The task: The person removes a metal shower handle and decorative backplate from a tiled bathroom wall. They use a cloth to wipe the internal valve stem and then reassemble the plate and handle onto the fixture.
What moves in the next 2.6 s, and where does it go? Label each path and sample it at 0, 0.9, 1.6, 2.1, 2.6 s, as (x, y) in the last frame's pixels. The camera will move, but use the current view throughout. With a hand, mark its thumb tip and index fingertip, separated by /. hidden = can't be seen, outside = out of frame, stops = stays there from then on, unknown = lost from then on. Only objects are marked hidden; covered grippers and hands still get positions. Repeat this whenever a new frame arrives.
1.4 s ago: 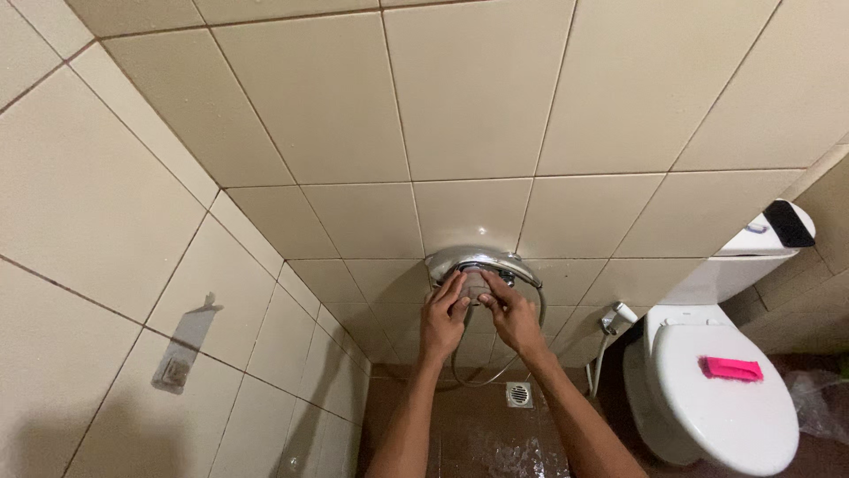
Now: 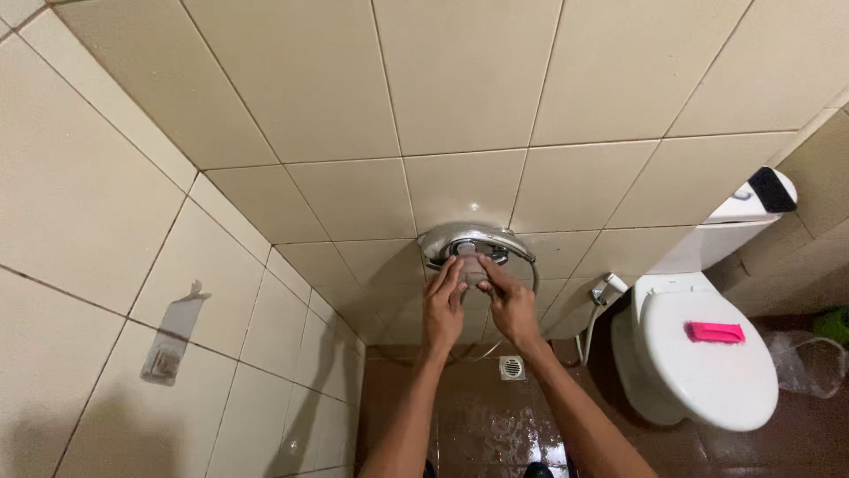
small grayish-pink cloth: (472, 270) (464, 230) (511, 234) (472, 229) (468, 256)
left hand: (460, 285)/(461, 259) (459, 248)/(456, 225) (518, 261)/(517, 239) (465, 245)/(465, 224) (461, 274)/(457, 252)
right hand: (482, 283)/(482, 256) (489, 250)/(474, 221) (526, 263)/(535, 240) (486, 239)/(486, 219) (478, 263)/(479, 244)

